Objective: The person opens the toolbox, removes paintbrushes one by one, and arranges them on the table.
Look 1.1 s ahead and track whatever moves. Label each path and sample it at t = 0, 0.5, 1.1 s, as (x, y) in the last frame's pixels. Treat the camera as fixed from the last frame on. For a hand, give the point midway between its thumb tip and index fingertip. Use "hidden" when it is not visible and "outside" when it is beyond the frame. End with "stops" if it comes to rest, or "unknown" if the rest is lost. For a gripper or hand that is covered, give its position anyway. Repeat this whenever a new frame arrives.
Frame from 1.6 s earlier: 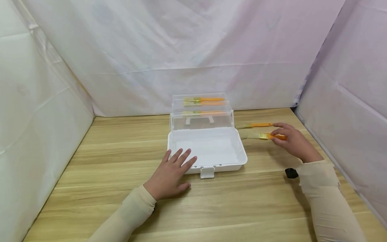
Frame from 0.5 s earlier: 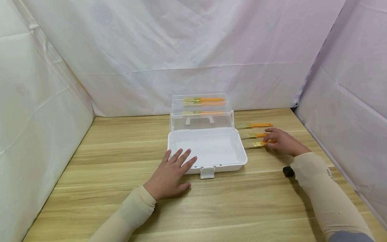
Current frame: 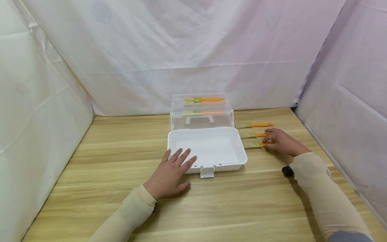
right hand: (267, 146) (262, 129) unknown

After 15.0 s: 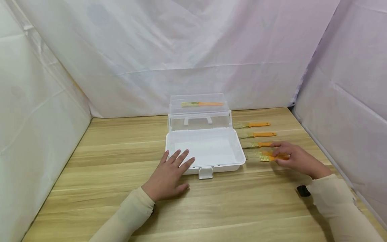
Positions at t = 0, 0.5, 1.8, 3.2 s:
orange-handled paintbrush: (270, 158) (269, 164) stops

